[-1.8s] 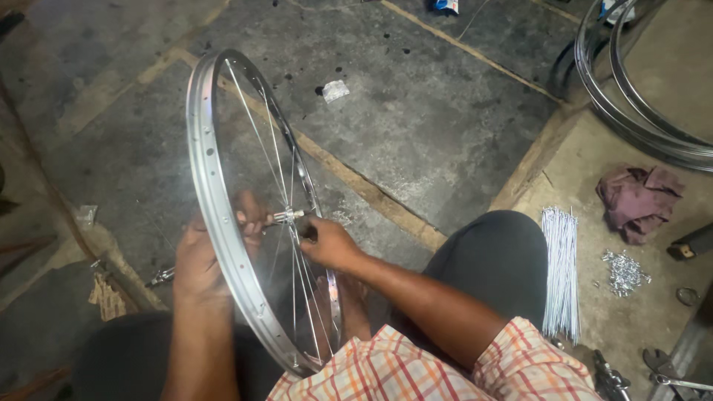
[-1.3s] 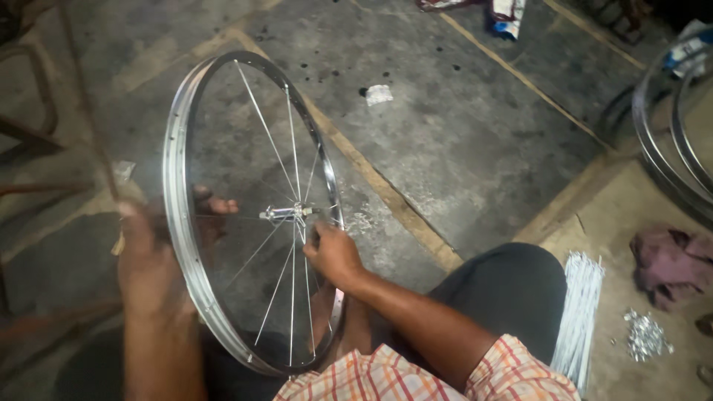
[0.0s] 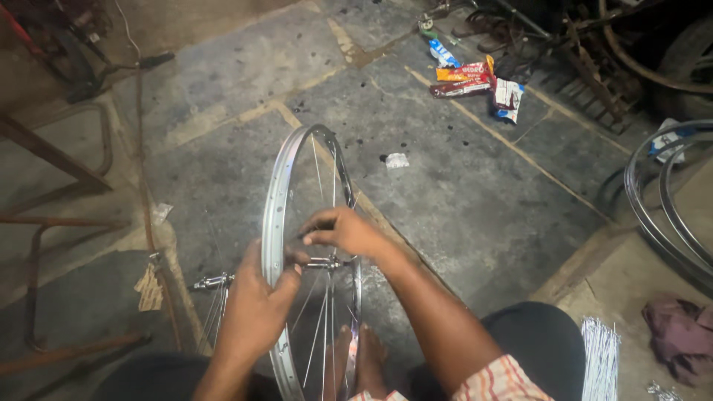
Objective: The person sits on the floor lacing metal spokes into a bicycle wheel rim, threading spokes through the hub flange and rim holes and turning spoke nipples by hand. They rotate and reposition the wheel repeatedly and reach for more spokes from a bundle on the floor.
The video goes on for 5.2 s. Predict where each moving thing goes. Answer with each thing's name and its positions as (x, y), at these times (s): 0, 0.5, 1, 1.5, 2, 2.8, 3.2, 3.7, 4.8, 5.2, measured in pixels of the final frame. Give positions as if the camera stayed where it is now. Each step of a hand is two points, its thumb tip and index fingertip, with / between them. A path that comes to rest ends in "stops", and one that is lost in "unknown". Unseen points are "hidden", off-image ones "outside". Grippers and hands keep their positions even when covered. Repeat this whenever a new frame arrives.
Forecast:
partly laced silver bicycle wheel: (312, 267) (325, 261) (324, 254) (350, 252) (354, 241) (362, 243) (343, 241) (337, 236) (334, 227) (333, 225)
left hand: (291, 269)/(292, 258) (316, 314)/(302, 293) (308, 262)/(326, 245) (401, 327)/(407, 315) (357, 243)/(356, 225) (381, 270)/(386, 251) (378, 264)/(381, 238) (373, 257)/(378, 233) (365, 236)/(370, 229) (355, 235)/(357, 219)
right hand: (306, 242)/(300, 234) (317, 256)/(318, 233) (412, 273)/(416, 254) outside outside (449, 260)/(448, 245) (369, 236)/(367, 227) (360, 235)/(361, 227) (357, 243)/(346, 227) (347, 242)/(344, 227)

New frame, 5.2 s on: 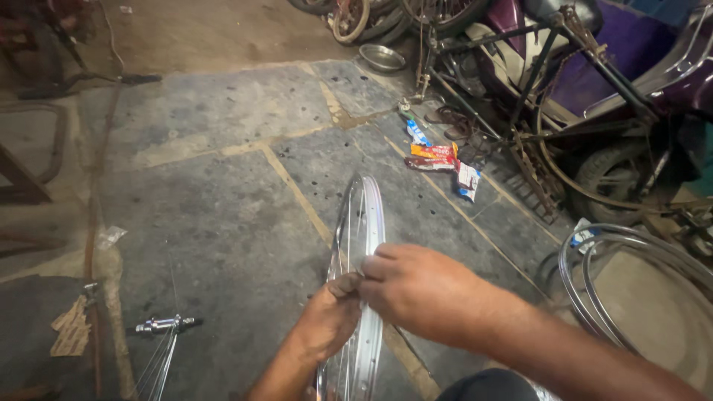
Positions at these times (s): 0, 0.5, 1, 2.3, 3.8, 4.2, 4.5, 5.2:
partly laced silver bicycle wheel: (354, 292) (355, 291) (356, 288) (309, 293) (326, 310) (333, 303) (327, 307) (333, 306)
left hand: (364, 302)/(368, 287) (364, 296)/(372, 283) (356, 296)/(368, 280) (318, 269)/(321, 261) (330, 283)/(326, 272) (324, 337)/(316, 320) (315, 254)/(328, 248) (334, 257)/(345, 255)
right hand: (380, 314)/(378, 299) (384, 311)/(386, 302) (379, 310)/(374, 297) (316, 333)/(317, 325) (324, 273)/(318, 260) (322, 278)/(325, 265) (310, 307)/(326, 278) (348, 262)/(349, 237)

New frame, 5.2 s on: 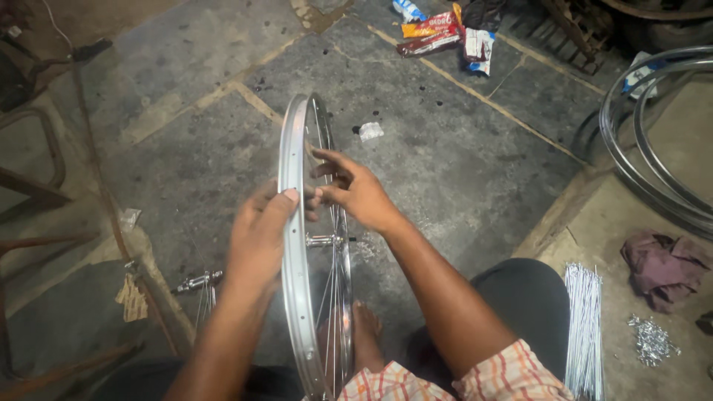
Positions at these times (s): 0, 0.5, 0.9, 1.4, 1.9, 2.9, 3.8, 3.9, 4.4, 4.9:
partly laced silver bicycle wheel: (314, 245) (321, 242) (312, 234) (331, 224) (343, 234) (313, 234) (295, 237) (293, 237) (295, 231) (297, 220)
left hand: (288, 196)/(305, 188) (302, 202)/(316, 192) (290, 212)/(299, 207) (399, 309)/(393, 292) (342, 253)/(344, 230) (341, 241)/(344, 214) (323, 248)/(312, 215) (322, 245)/(319, 219) (318, 230)/(324, 205) (329, 222)/(331, 205)
right hand: (326, 191)/(321, 163) (329, 156)/(313, 153) (471, 228)/(476, 215) (608, 361)/(608, 357) (520, 228)/(519, 218) (325, 212)/(325, 204) (299, 227)/(300, 220) (300, 232)/(299, 224) (297, 223)/(293, 215) (309, 224)/(293, 210)

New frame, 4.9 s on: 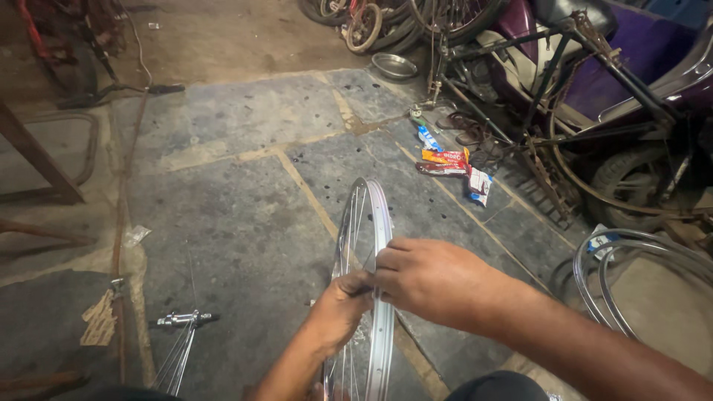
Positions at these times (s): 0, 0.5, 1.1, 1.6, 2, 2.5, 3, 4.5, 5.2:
partly laced silver bicycle wheel: (362, 295) (357, 292) (357, 293) (354, 289) (339, 288) (328, 301) (332, 305) (365, 297) (362, 292)
left hand: (374, 304)/(384, 289) (367, 295)/(370, 277) (369, 290)/(379, 280) (344, 289)/(353, 277) (316, 293)/(326, 284) (299, 207)/(304, 215) (388, 387)/(376, 375) (366, 307)/(369, 286) (381, 300)/(385, 279)
right hand: (394, 302)/(380, 286) (376, 295)/(367, 278) (383, 299)/(375, 285) (369, 301)/(365, 289) (346, 306)/(336, 288) (399, 374)/(398, 350) outside outside (387, 275)/(387, 266)

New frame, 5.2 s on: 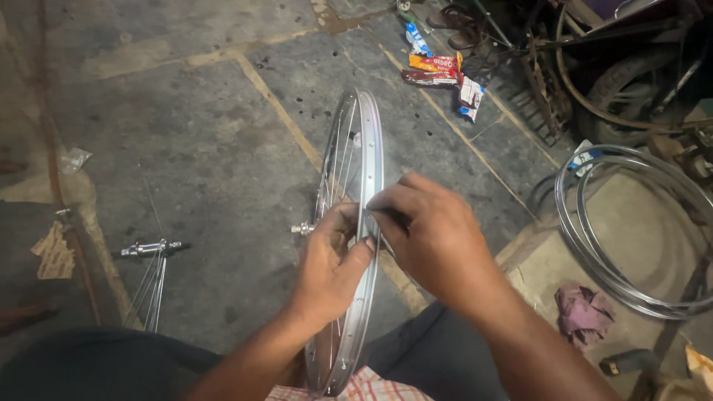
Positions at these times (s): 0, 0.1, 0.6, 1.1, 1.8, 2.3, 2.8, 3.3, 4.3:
partly laced silver bicycle wheel: (346, 236) (344, 236) (339, 238) (339, 221) (339, 215) (339, 217) (340, 215) (313, 231) (296, 226)
left hand: (369, 243)/(374, 218) (367, 243)/(373, 217) (364, 241)/(367, 216) (357, 224)/(370, 209) (355, 219)/(359, 200) (352, 216)/(361, 198) (346, 215)/(357, 197) (304, 216)/(317, 208) (290, 95)/(278, 101)
right hand: (378, 217)/(377, 206) (377, 217)/(376, 207) (369, 225)/(372, 215) (376, 226)/(370, 211) (371, 222)/(348, 203) (369, 226)/(348, 205) (370, 229)/(347, 203) (358, 205)/(354, 188) (282, 194)/(282, 190)

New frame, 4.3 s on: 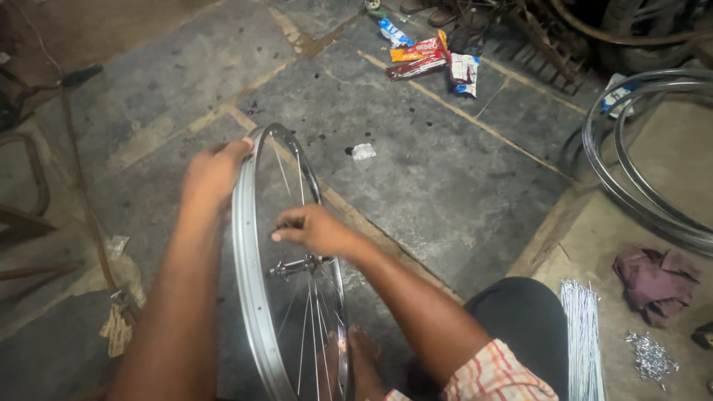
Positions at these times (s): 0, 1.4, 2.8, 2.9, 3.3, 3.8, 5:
partly laced silver bicycle wheel: (291, 267) (322, 256) (330, 259) (329, 256) (331, 247) (330, 240) (328, 241)
left hand: (244, 144)/(241, 151) (397, 327)/(396, 306) (354, 256)/(356, 227) (354, 258)/(349, 222) (347, 235)/(353, 215) (347, 232)/(353, 211) (336, 222)/(345, 198)
right hand: (271, 239)/(272, 233) (628, 378)/(629, 380) (342, 243)/(346, 234) (342, 242)/(345, 235) (334, 227)/(331, 219) (342, 227)/(325, 219) (333, 230)/(318, 218)

